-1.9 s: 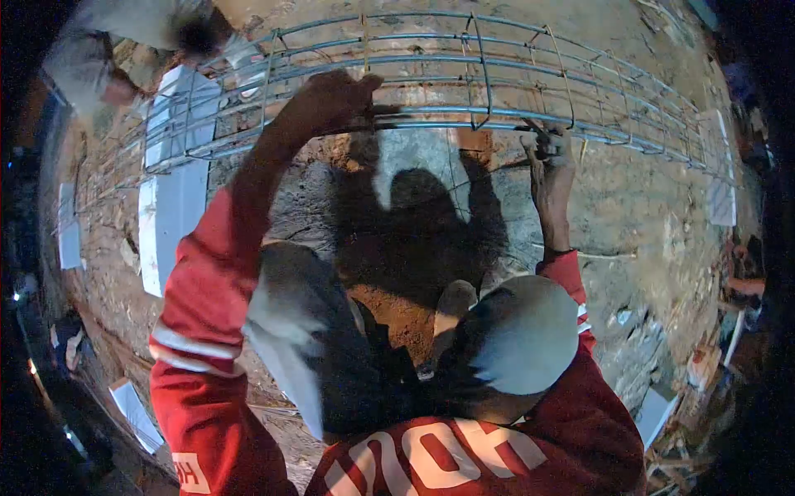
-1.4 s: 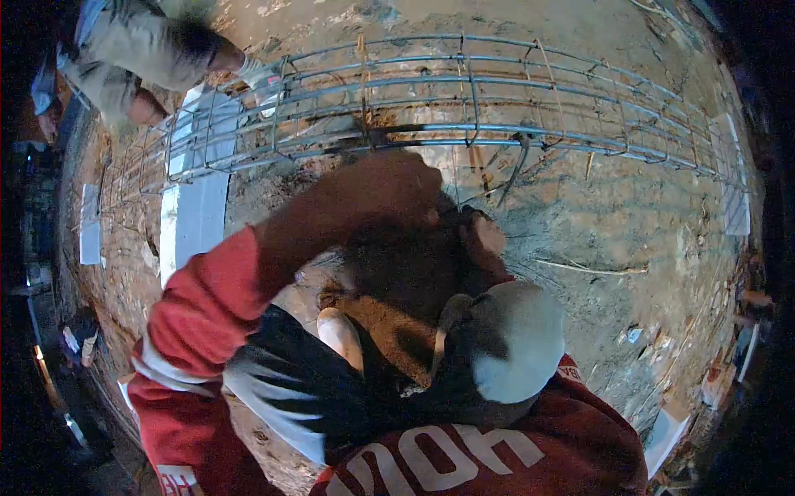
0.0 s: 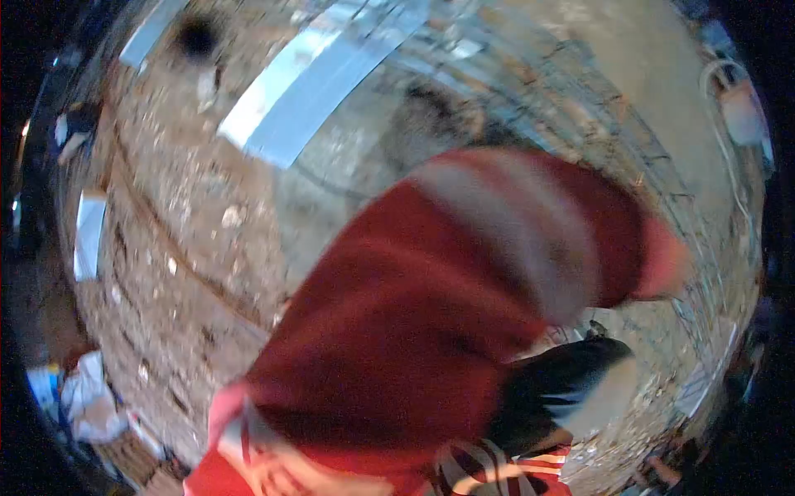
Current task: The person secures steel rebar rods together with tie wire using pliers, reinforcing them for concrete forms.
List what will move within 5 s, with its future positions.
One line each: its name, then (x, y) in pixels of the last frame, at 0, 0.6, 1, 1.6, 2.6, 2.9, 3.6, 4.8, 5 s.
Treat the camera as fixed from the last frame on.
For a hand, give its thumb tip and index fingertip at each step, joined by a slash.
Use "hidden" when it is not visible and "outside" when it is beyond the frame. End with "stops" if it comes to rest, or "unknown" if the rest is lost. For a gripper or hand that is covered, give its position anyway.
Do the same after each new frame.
length of thin tie wire: (625, 268) (654, 317) (680, 297) (686, 307) (677, 251) (651, 181) (582, 78) (556, 59) (555, 66)
left hand: (616, 297)/(616, 289) (631, 287)/(638, 279) (674, 227)/(669, 219) (709, 247)/(705, 224) (666, 222)/(665, 204) (633, 158)/(635, 150) (567, 75)/(582, 74) (547, 63)/(530, 44) (537, 66)/(534, 56)
right hand: (556, 292)/(560, 289) (650, 345)/(648, 338) (670, 368)/(669, 361) (669, 367)/(665, 364) (683, 285)/(682, 278) (667, 218)/(667, 211) (603, 93)/(602, 90) (561, 74)/(567, 71) (570, 71)/(574, 70)

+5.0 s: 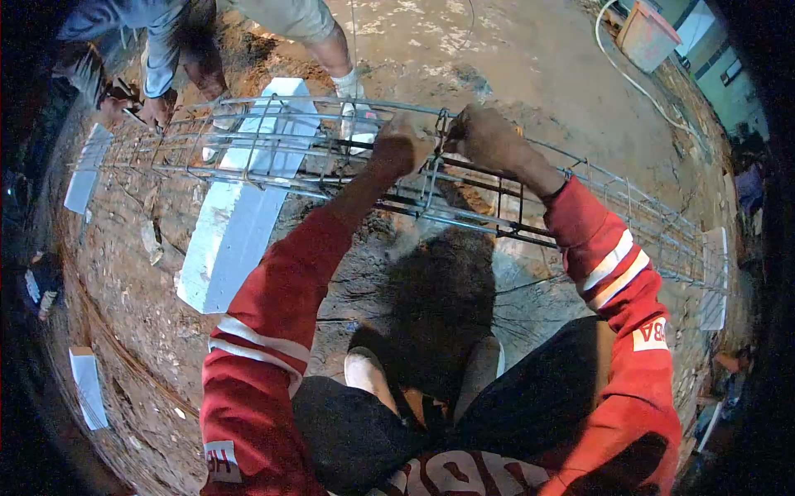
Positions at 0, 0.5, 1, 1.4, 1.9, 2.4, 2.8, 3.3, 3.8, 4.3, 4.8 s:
length of thin tie wire: (441, 139) (447, 148) (455, 168) (450, 170) (450, 173) (462, 205) (473, 228) (502, 271) (503, 287) (515, 335) (509, 233)
left hand: (425, 143)/(420, 132) (442, 155)/(411, 120) (447, 145)/(422, 140) (448, 146)/(420, 133) (438, 149)/(419, 138) (442, 154)/(425, 145) (440, 154)/(428, 151) (446, 154)/(420, 139) (446, 153)/(428, 148) (442, 149)/(430, 148) (438, 149)/(430, 151)
right hand: (453, 145)/(458, 138) (458, 156)/(462, 146) (464, 201)/(477, 194) (461, 199)/(469, 185) (452, 196)/(469, 183) (478, 236)/(498, 232) (488, 280)/(484, 276) (515, 327)/(510, 318) (560, 313)/(557, 304) (573, 361)/(571, 352) (586, 297)/(581, 264)

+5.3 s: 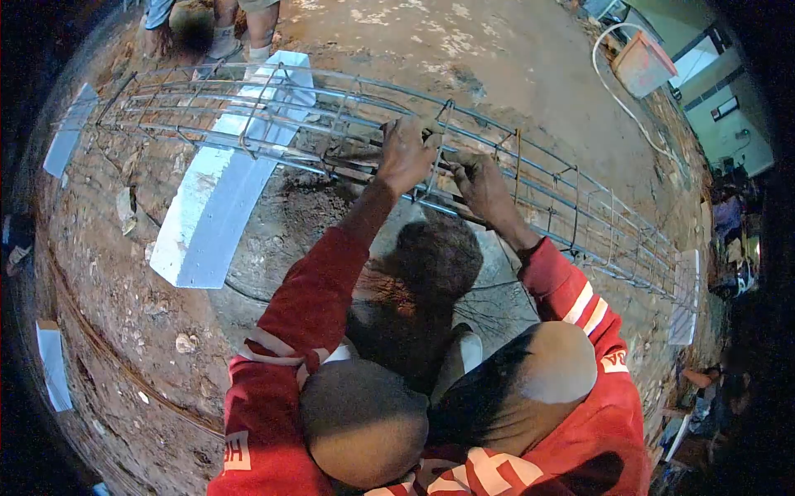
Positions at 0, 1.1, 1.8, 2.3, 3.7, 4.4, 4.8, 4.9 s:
long-handled steel pliers: (559, 265) (559, 265) (559, 265) (559, 265) (542, 272) (636, 279) (536, 167) (531, 144)
length of thin tie wire: (447, 155) (468, 153) (603, 82) (576, 71) (568, 93) (568, 84) (532, 72) (531, 75)
left hand: (437, 139)/(431, 133) (441, 122)/(426, 113) (464, 153)/(448, 138) (460, 133)/(452, 121) (426, 146)/(416, 126) (419, 148)/(415, 134) stops
right hand: (455, 168)/(454, 166) (500, 170)/(503, 169) (709, 169)/(714, 156) (574, 284)/(578, 283) (567, 261)/(573, 254) (667, 254)/(648, 242) (555, 175)/(531, 146) (534, 149)/(511, 121)

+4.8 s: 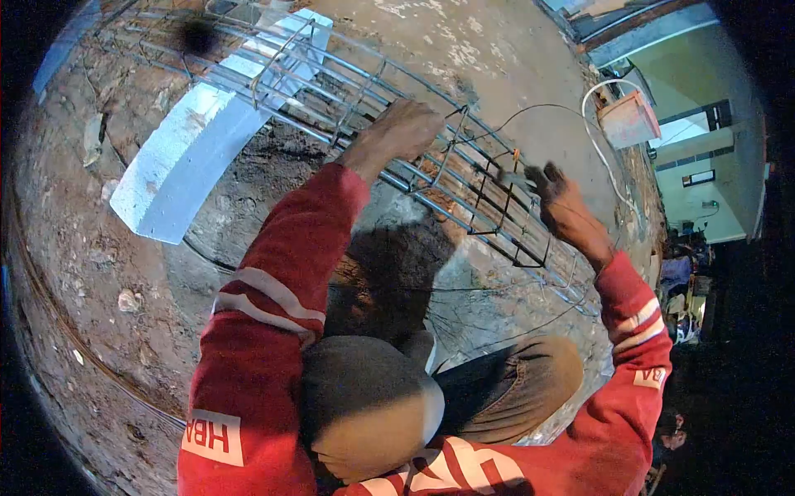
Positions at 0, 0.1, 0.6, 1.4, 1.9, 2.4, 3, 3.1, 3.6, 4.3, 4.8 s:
long-handled steel pliers: (532, 188) (532, 167) (511, 144) (507, 143) (497, 133) (494, 127) (499, 135) (507, 145) (504, 138) (504, 134) (506, 142)
length of thin tie wire: (553, 107) (552, 109) (538, 110) (494, 136) (482, 133) (480, 137) (478, 137) (489, 142) (517, 121) (529, 101) (545, 110)
right hand: (545, 199)/(531, 169) (533, 172)/(520, 142) (509, 153)/(503, 124) (527, 153)/(509, 125) (523, 134)/(500, 113) (519, 123)/(502, 111) (561, 139)/(539, 119) (565, 147)/(544, 136) (554, 147)/(550, 136) (568, 135)/(537, 105) (567, 148)/(548, 125)

